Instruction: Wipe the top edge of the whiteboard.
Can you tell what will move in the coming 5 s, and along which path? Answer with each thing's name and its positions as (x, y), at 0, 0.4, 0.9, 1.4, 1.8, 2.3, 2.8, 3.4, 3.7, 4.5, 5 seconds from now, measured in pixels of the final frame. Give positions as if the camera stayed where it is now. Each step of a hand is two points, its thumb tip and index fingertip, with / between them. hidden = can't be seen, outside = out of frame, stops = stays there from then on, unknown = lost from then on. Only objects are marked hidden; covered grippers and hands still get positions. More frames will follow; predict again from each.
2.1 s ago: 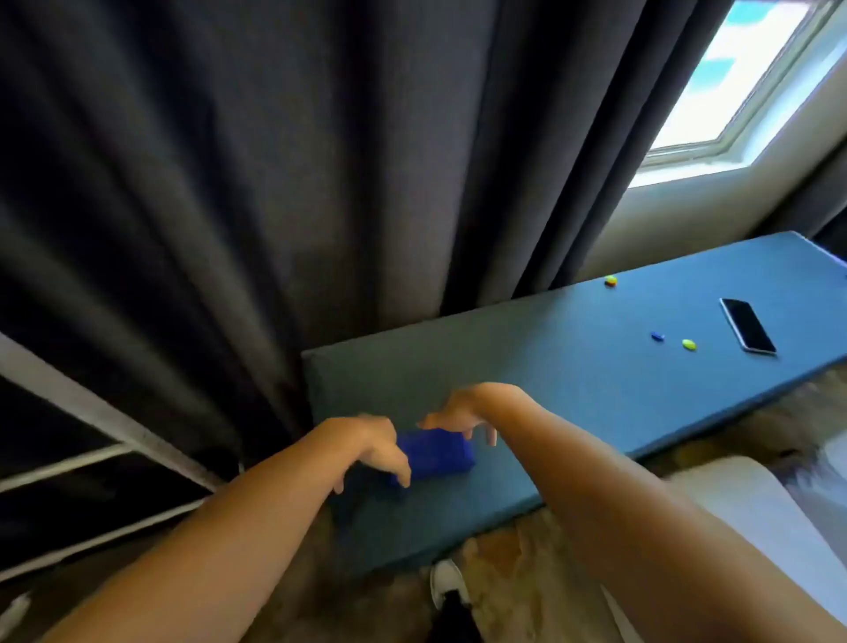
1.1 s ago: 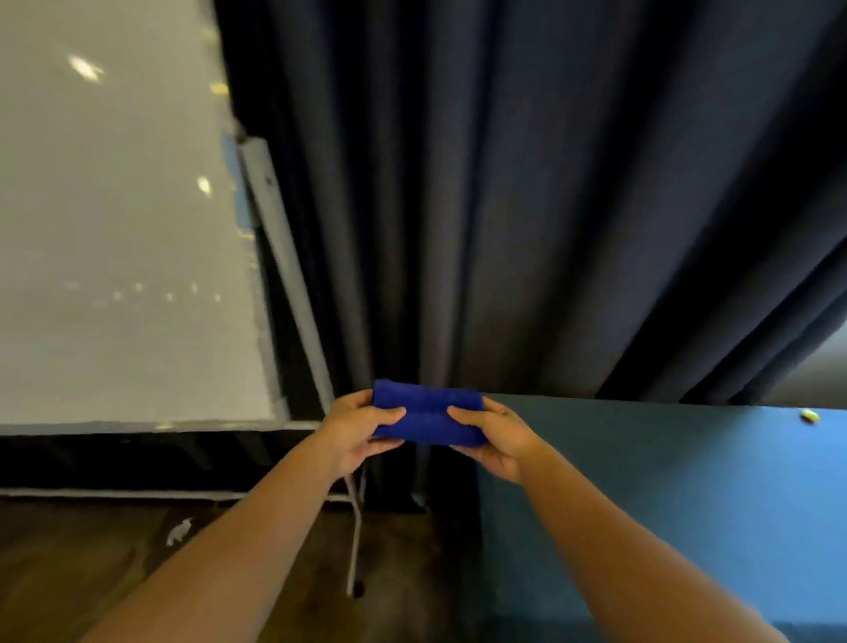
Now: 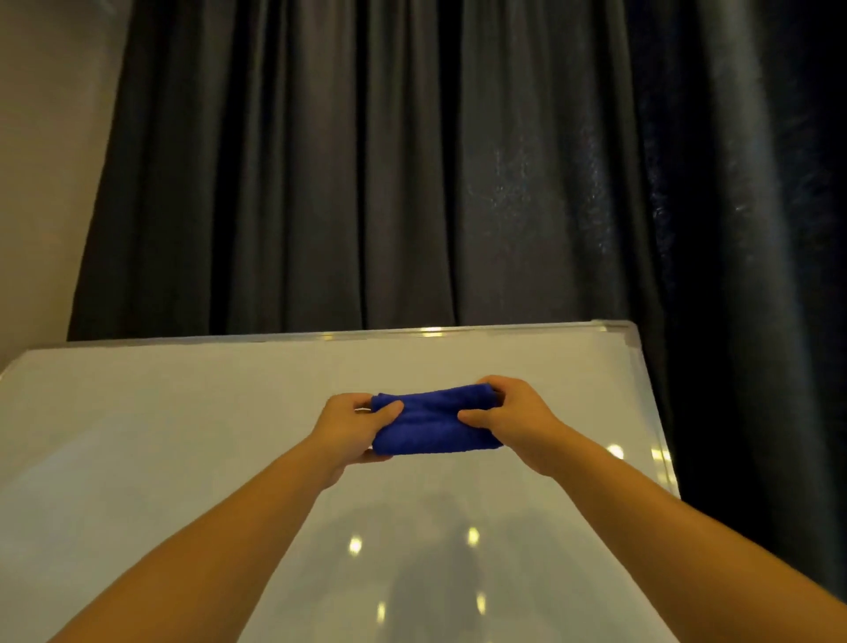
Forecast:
blue cloth: (434, 420) (380, 340) (354, 328) (421, 323) (431, 331) (414, 331) (366, 326) (446, 326) (435, 329) (571, 319) (545, 300)
left hand: (399, 403)/(389, 398) (359, 336)/(357, 332) (345, 318)/(338, 322) (338, 320)/(331, 341) (338, 314)/(329, 339) (340, 314)/(331, 339) (341, 313)/(331, 337) (359, 317)/(347, 339) (401, 316)/(397, 331) (463, 316)/(453, 333) (515, 327)/(503, 326)
right hand: (461, 411)/(462, 398) (405, 332)/(402, 312) (373, 326)/(365, 304) (394, 327)/(413, 322) (395, 329)/(426, 300) (374, 328)/(407, 299) (335, 344)/(350, 310) (412, 336)/(438, 303) (410, 351)/(421, 315) (552, 331)/(586, 303) (551, 291)/(556, 290)

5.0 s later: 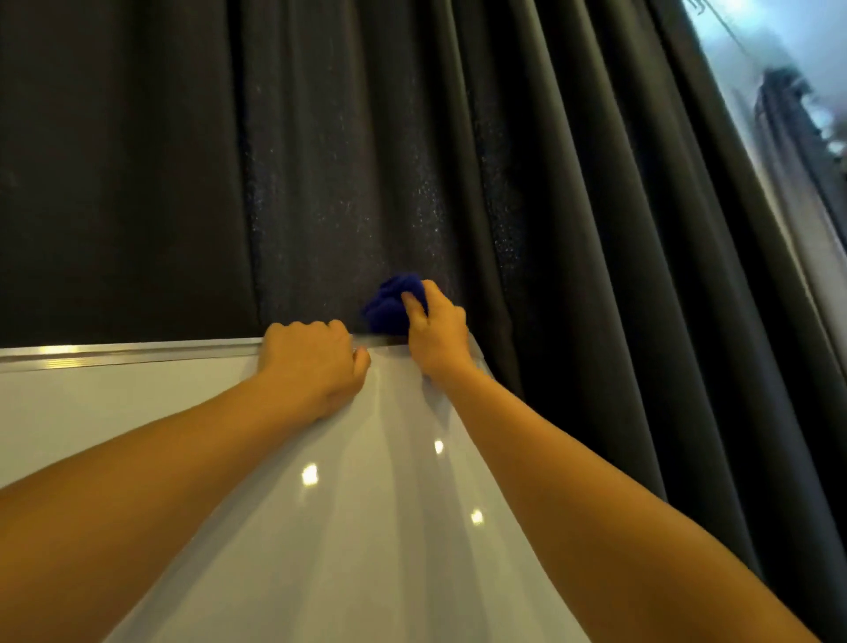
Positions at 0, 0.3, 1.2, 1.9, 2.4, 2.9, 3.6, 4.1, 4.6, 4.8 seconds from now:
blue cloth: (396, 305) (523, 351) outside outside outside outside outside outside outside hidden
left hand: (363, 341)/(332, 342) (447, 357)/(437, 338) (615, 563)/(578, 566) (632, 574)/(579, 576) outside outside outside outside outside outside
right hand: (410, 293)/(408, 293) (533, 324)/(527, 325) (598, 630)/(602, 604) outside outside outside outside outside outside unknown

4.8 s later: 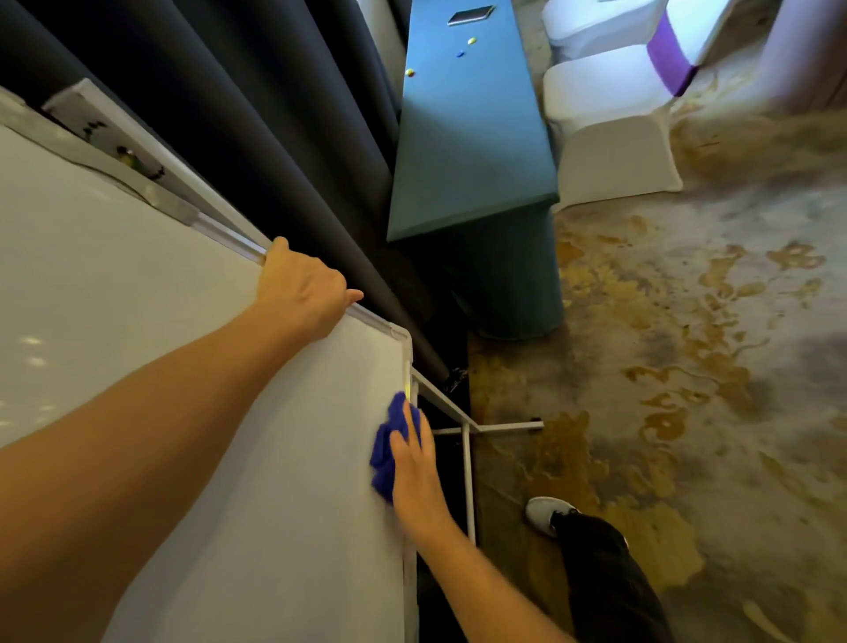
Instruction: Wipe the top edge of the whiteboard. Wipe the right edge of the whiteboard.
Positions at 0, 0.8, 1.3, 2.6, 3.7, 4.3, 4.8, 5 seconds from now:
blue cloth: (393, 445) (410, 401) (401, 363) (420, 346) outside outside outside outside
left hand: (361, 288)/(314, 306) (362, 287)/(315, 304) (362, 276)/(331, 285) (409, 604)/(396, 528) (491, 552)/(469, 527) (498, 520)/(467, 494) (505, 530)/(484, 514) (498, 528)/(466, 493)
right hand: (387, 433)/(407, 402) (429, 373)/(395, 384) (401, 329)/(395, 341) (375, 313)/(382, 371) (539, 539)/(541, 603) outside (509, 589)/(539, 631) outside

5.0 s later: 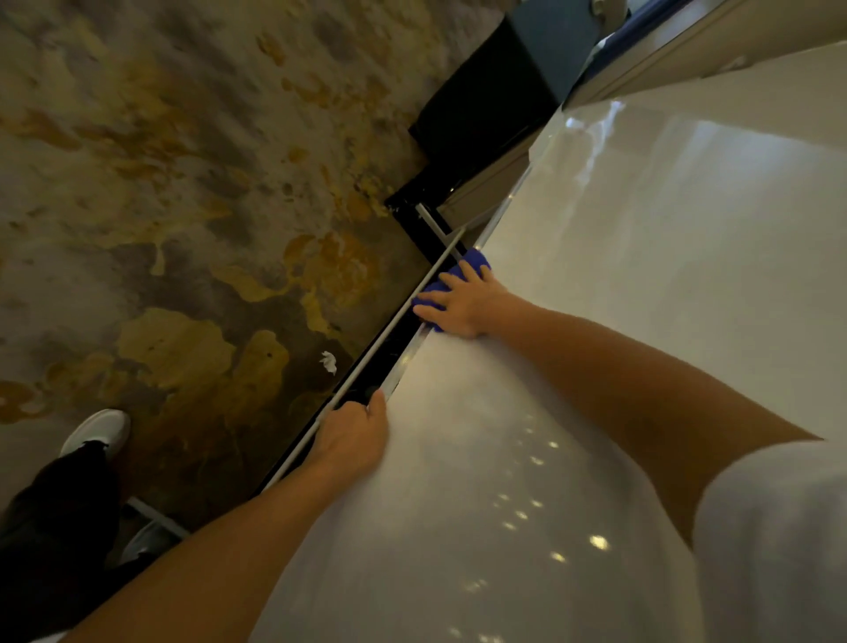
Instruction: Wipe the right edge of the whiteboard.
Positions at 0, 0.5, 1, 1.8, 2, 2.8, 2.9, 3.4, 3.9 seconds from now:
blue cloth: (450, 284) (463, 283) (425, 313) (464, 280) (479, 262) (525, 189) (530, 182) (533, 171) (554, 168)
left hand: (378, 390)/(373, 432) (388, 398)/(384, 441) (398, 394)/(389, 433) (426, 358)/(436, 377) (439, 333)/(447, 355) (503, 233)/(508, 250) (511, 222)/(514, 237) (535, 205)/(535, 211) (528, 175)/(536, 208)
right hand: (423, 317)/(419, 297) (415, 314)/(424, 299) (385, 347)/(391, 332) (420, 295)/(450, 272) (440, 275)/(467, 254) (496, 196)/(516, 183) (503, 189)/(522, 176) (516, 177)/(525, 169) (551, 169)/(550, 161)

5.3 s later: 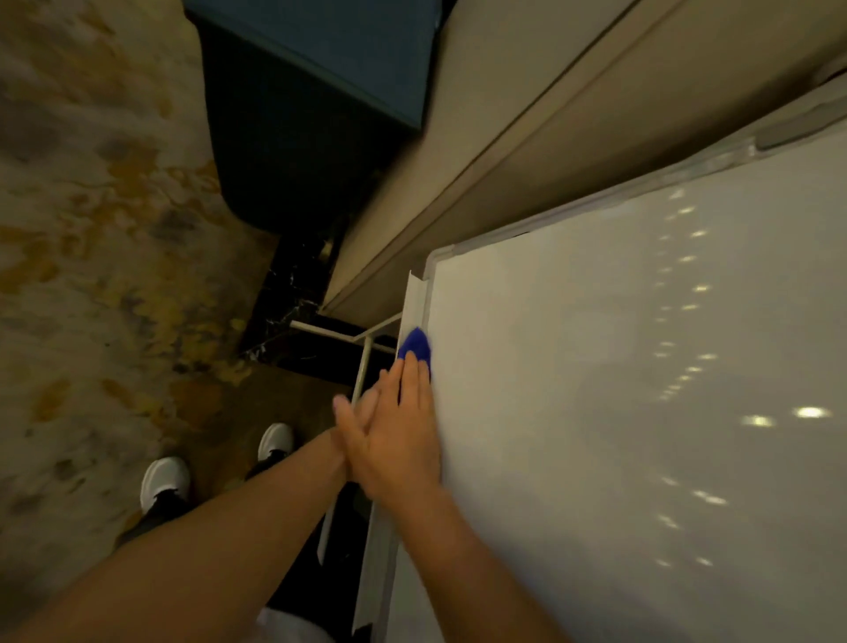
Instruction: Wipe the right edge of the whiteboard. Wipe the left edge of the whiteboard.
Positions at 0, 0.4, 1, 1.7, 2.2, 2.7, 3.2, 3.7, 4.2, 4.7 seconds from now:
blue cloth: (414, 350) (421, 279) (421, 294) (463, 251) (456, 283) (576, 248) outside outside outside outside
right hand: (343, 400)/(398, 357) (363, 301)/(409, 283) (396, 296)/(413, 238) (469, 222)/(467, 212) (436, 267)/(461, 258) (571, 214)/(573, 208) outside outside outside outside

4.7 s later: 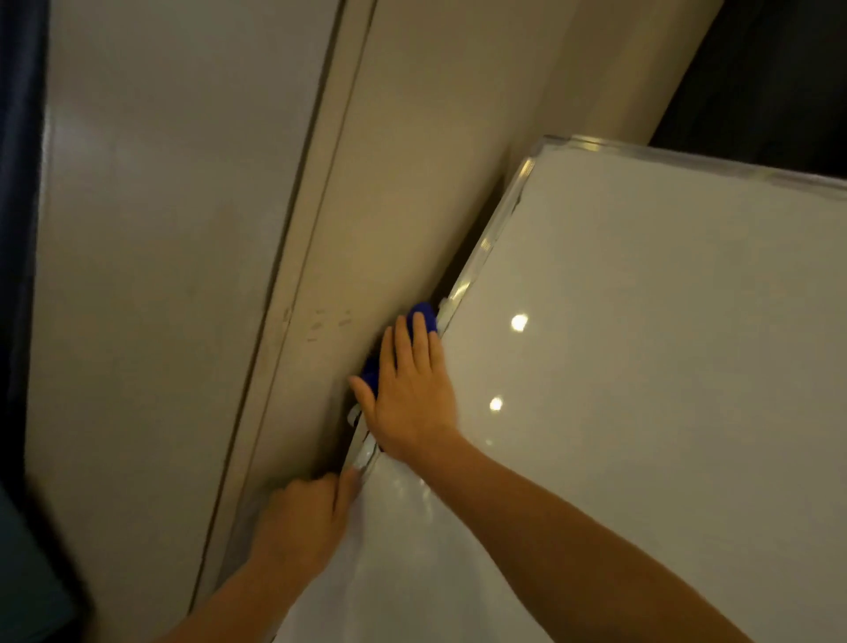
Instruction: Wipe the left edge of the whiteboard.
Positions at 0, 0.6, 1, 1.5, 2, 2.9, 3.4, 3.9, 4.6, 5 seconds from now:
blue cloth: (401, 343) (459, 337) (456, 305) (453, 266) (486, 210) (593, 133) (648, 139) (630, 160) (700, 174) (728, 162)
left hand: (356, 470)/(340, 515) (428, 333)/(424, 331) (440, 313)/(435, 348) (436, 310)/(443, 357) (440, 311)/(447, 362) (555, 170)/(538, 173) (600, 124)/(591, 148) (593, 108)/(583, 142) (583, 110)/(572, 144) (591, 115)/(579, 147)
right hand: (355, 372)/(395, 327) (430, 303)/(436, 276) (419, 270)/(445, 242) (450, 255)/(466, 223) (491, 206)/(505, 172) (601, 153)/(599, 104) (649, 149)/(652, 133) (633, 142)/(613, 94) (695, 152)/(677, 96) (707, 168)/(721, 153)

